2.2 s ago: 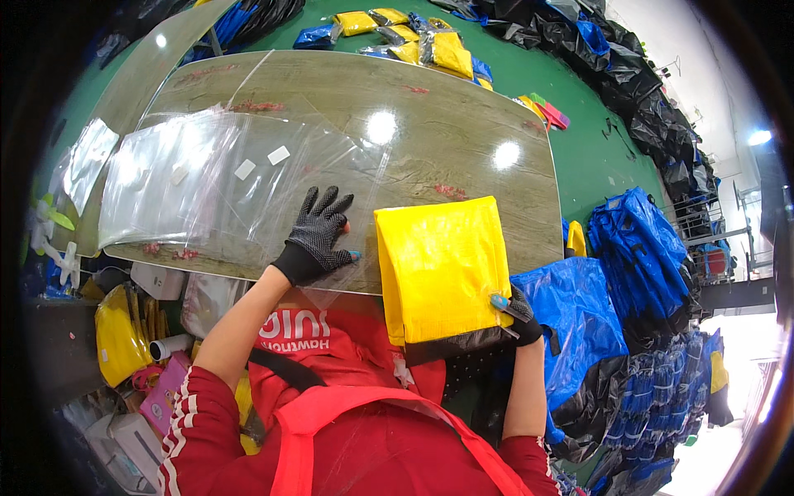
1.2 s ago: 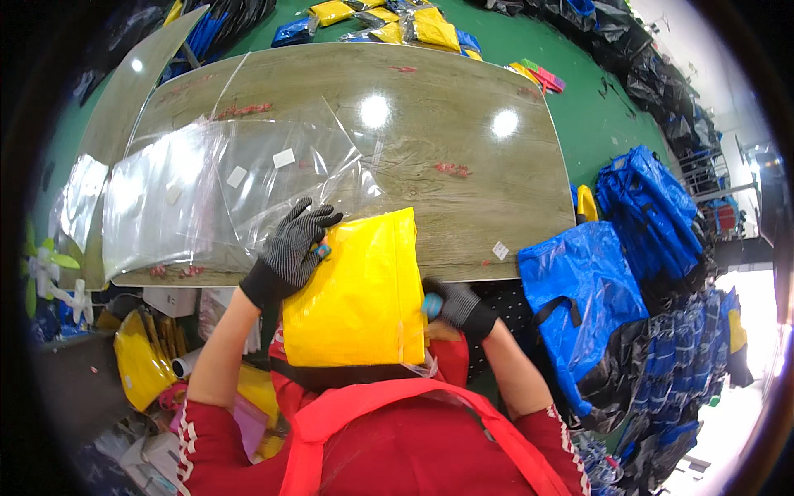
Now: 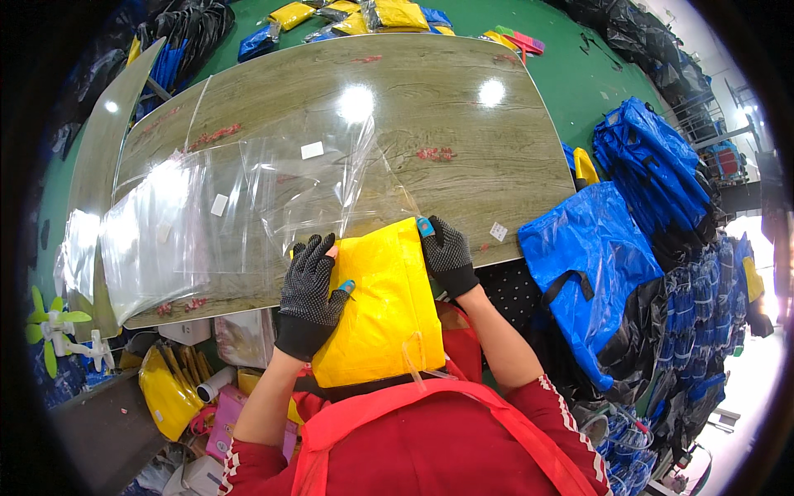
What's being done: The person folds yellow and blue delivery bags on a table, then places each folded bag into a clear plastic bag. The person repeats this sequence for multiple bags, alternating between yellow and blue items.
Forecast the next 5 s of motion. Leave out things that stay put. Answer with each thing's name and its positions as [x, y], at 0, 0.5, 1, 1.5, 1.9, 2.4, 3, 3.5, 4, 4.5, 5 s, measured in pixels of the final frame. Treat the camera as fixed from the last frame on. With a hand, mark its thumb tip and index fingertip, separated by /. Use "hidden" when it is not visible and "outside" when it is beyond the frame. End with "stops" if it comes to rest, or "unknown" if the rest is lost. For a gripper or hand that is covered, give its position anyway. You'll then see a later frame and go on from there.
folded yellow delivery bag: [378, 308] [367, 314] [392, 317] [394, 307] [405, 330] [398, 313] [402, 339] [386, 338] [401, 335] [402, 337] [436, 354]
clear plastic bag: [337, 192] [349, 201] [374, 222] [390, 221] [403, 241] [407, 254] [410, 289] [392, 295] [397, 308] [403, 332] [446, 364]
left hand: [345, 284]/[336, 248] [308, 276]/[294, 252] [353, 351]/[352, 320] [333, 339]/[324, 310] [367, 367]/[363, 325] [356, 349]/[348, 316] [355, 355]/[352, 304] [354, 350]/[351, 315] [351, 344]/[350, 314] [353, 344]/[354, 315] [370, 342]/[384, 311]
right hand: [421, 224]/[423, 229] [415, 305]/[416, 279] [444, 316]/[432, 293] [431, 358]/[427, 337] [450, 348]/[447, 307] [430, 355]/[430, 337] [434, 380]/[429, 331] [439, 364]/[428, 328] [449, 348]/[439, 316] [454, 359]/[438, 323] [500, 264]/[467, 240]

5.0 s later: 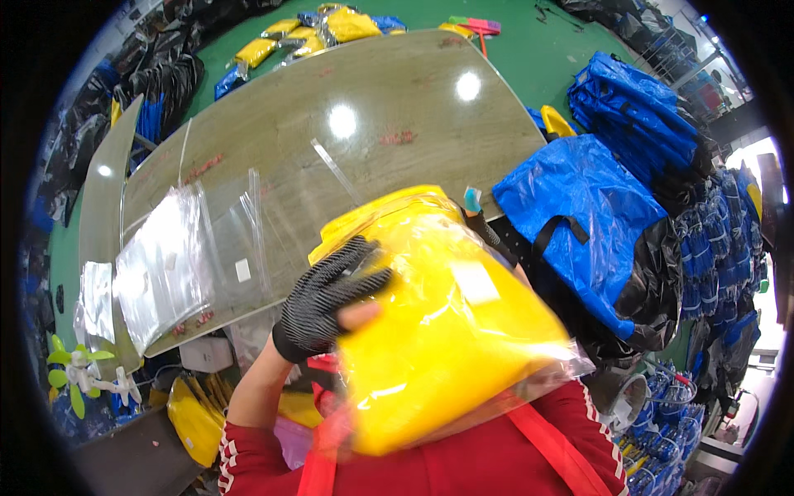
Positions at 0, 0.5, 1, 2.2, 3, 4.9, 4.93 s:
folded yellow delivery bag: [428, 320] [392, 284] [380, 286] [365, 299] [354, 145] [370, 281] [370, 280]
clear plastic bag: [440, 329] [392, 295] [380, 296] [366, 307] [350, 145] [363, 258] [363, 257]
left hand: [361, 318]/[369, 285] [306, 209]/[312, 193] [319, 215]/[319, 220] [313, 268]/[309, 247] [307, 51]/[282, 30] [216, 195]/[224, 186] [219, 199]/[224, 191]
right hand: [471, 218]/[438, 206] [453, 207]/[454, 163] [451, 213]/[443, 198] [420, 264]/[411, 245] [395, 24]/[355, 45] [400, 163]/[402, 173] [402, 162]/[403, 172]

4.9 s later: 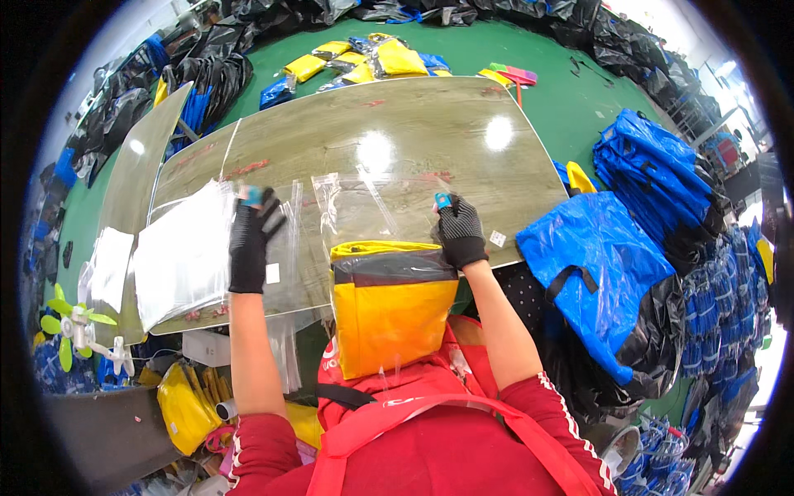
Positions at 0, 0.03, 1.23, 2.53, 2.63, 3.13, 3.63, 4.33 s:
folded yellow delivery bag: [392, 305] [393, 304] [393, 296] [310, 43] [318, 14] hidden hidden hidden
clear plastic bag: [390, 283] [389, 282] [390, 280] [318, 43] [319, 19] hidden hidden hidden
blue and black delivery bag: [600, 279] [600, 279] [600, 279] [600, 279] [600, 279] [610, 288] [509, 258] [369, 233]
left hand: [265, 196]/[271, 189] [265, 201]/[268, 195] [310, 198]/[326, 206] [235, 199]/[247, 172] [219, 198]/[247, 159] [391, 187]/[395, 163] [430, 128]/[437, 144] [229, 191]/[219, 185]
right hand: [437, 200]/[437, 210] [439, 200]/[437, 209] [464, 201]/[449, 202] [383, 130]/[373, 135] [310, 200]/[312, 216] [557, 272]/[561, 270] [340, 380]/[332, 349] [498, 166]/[510, 174]

